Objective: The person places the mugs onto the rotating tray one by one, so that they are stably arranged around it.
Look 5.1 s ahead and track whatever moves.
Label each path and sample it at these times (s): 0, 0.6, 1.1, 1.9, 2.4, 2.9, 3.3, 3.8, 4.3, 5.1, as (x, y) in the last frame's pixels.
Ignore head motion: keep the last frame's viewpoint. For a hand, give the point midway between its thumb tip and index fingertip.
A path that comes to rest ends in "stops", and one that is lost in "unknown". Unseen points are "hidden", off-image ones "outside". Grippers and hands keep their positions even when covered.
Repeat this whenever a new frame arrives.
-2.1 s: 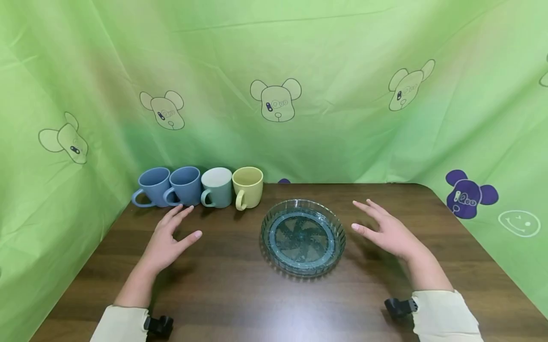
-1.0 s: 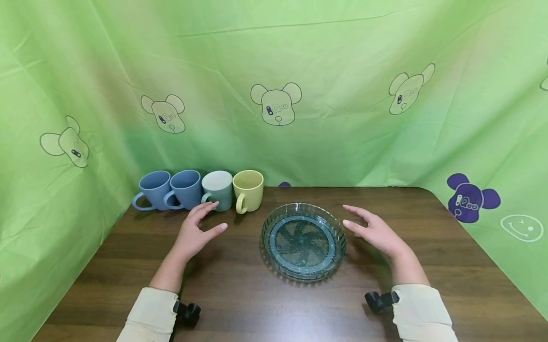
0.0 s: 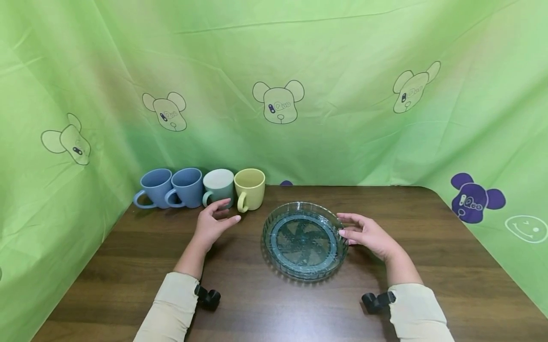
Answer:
yellow mug: (250, 188) (250, 188) (250, 187) (249, 190) (254, 192) (258, 188) (263, 187) (272, 187) (280, 187) (291, 192)
left hand: (249, 208) (256, 206) (258, 205) (249, 204) (250, 203) (253, 200) (256, 199) (263, 198) (270, 198) (278, 199)

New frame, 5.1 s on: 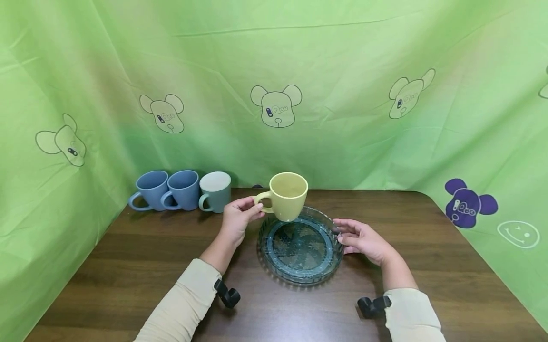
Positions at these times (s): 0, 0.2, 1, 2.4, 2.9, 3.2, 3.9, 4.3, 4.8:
yellow mug: (288, 196) (289, 195) (294, 201) (296, 207) (296, 208) (296, 208) (300, 207) (302, 207) (306, 208)
left hand: (275, 202) (277, 202) (282, 205) (284, 206) (278, 208) (275, 209) (264, 209) (256, 208) (243, 211)

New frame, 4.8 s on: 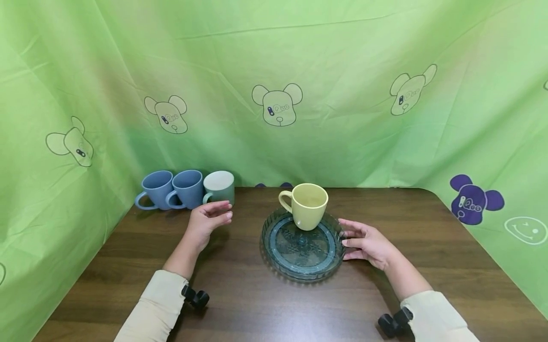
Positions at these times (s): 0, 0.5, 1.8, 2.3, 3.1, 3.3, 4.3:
teal mug with white interior: (219, 188) (219, 188) (219, 188) (219, 191) (221, 194) (223, 195) (231, 199)
left hand: (246, 209) (229, 209) (221, 205) (223, 202) (219, 203) (220, 205) (224, 206)

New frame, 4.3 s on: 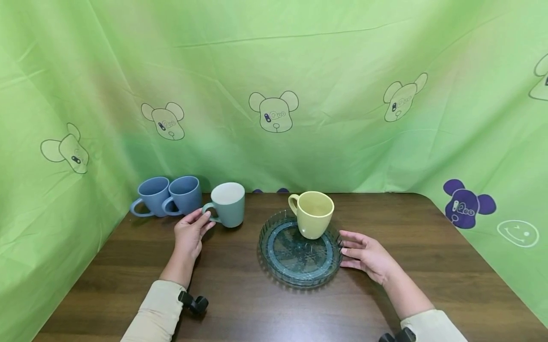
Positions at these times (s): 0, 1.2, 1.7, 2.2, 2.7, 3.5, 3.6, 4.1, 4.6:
teal mug with white interior: (229, 204) (243, 201) (250, 201) (261, 205) (269, 208) (277, 214) stops
left hand: (221, 211) (233, 208) (240, 209) (250, 210) (258, 212) (267, 217) (268, 218) (269, 220) (273, 225)

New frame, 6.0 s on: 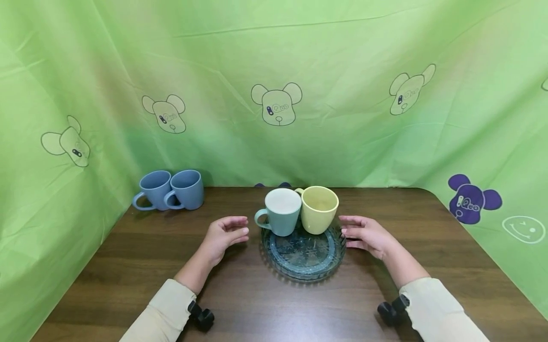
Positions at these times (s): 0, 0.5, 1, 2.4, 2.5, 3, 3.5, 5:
yellow mug: (319, 209) (319, 209) (321, 211) (326, 215) (326, 215) (328, 216) stops
teal mug with white interior: (283, 211) (283, 211) (284, 210) (289, 207) (290, 207) (291, 207) stops
left hand: (261, 225) (251, 226) (240, 220) (205, 210) (203, 210) (195, 206) (188, 205) (181, 207)
right hand: (355, 225) (350, 223) (353, 226) (356, 235) (356, 236) (357, 238) (358, 239) (358, 234)

